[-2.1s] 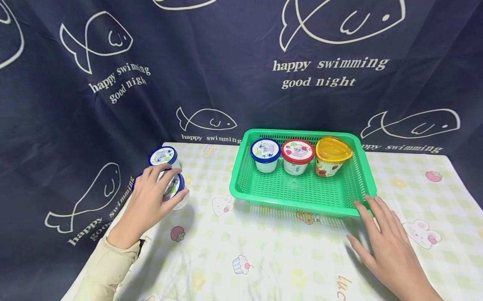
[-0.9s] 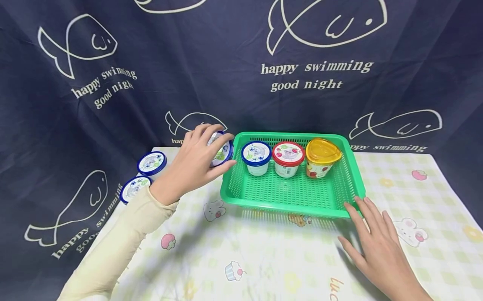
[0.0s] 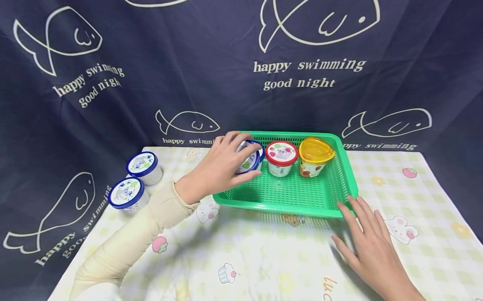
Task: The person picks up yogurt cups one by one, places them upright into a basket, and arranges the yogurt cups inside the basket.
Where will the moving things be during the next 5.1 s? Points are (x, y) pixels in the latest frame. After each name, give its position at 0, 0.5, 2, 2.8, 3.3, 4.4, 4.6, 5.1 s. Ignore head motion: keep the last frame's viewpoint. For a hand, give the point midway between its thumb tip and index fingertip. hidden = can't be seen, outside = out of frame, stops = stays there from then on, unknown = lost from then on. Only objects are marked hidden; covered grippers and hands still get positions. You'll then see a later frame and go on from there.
white yogurt cup with blue-rimmed lid: (246, 160) (249, 169) (246, 182) stops
left hand: (266, 160) (270, 170) (266, 186) (245, 178) (211, 172) (176, 181) (173, 183) (160, 185)

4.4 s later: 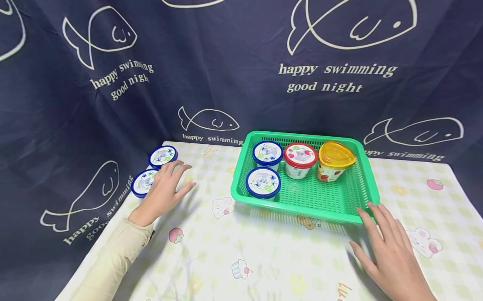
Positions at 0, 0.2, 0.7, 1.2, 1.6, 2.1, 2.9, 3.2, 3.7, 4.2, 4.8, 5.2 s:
white yogurt cup with blue-rimmed lid: (148, 186) (148, 186) (148, 186) (154, 183) (155, 185) (155, 185) (154, 185) (158, 182) (177, 176) (194, 162) (220, 149) (237, 147)
left hand: (196, 176) (193, 177) (181, 178) (169, 177) (166, 177) (165, 177) (165, 177) (168, 176) (190, 172) (209, 159) (235, 148) (254, 145)

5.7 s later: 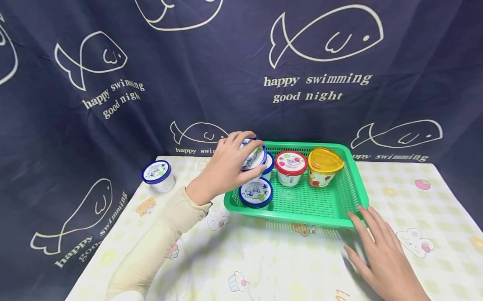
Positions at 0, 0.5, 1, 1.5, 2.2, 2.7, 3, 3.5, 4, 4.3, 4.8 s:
white yogurt cup with blue-rimmed lid: (252, 157) (274, 163) (291, 169) (302, 178) (303, 191) (300, 195) (299, 195) (295, 194) stops
left hand: (269, 156) (291, 163) (309, 171) (322, 180) (324, 193) (323, 203) (324, 201) (294, 172) (260, 164) (250, 164) (232, 163)

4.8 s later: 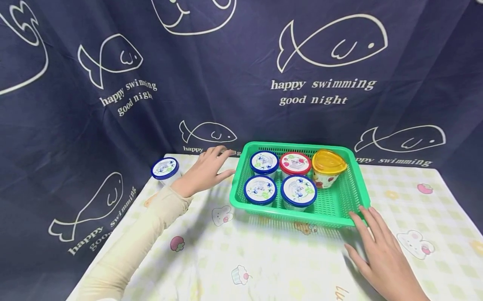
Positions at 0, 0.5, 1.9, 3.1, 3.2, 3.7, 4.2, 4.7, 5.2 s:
white yogurt cup with blue-rimmed lid: (167, 172) (167, 172) (170, 170) (177, 165) (181, 162) (202, 153) (236, 149) (290, 156) (347, 172)
left hand: (239, 162) (223, 165) (185, 160) (189, 154) (192, 152) (216, 148) (251, 149) (306, 158) (362, 176)

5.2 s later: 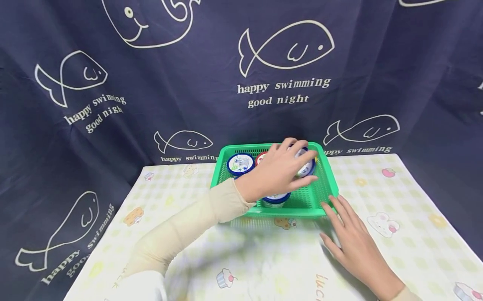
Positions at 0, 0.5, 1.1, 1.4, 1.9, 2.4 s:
white yogurt cup with blue-rimmed lid: (303, 165) (320, 183) (317, 189) (318, 189) (316, 190) (311, 194)
left hand: (322, 167) (341, 186) (338, 189) (340, 190) (338, 190) (323, 192)

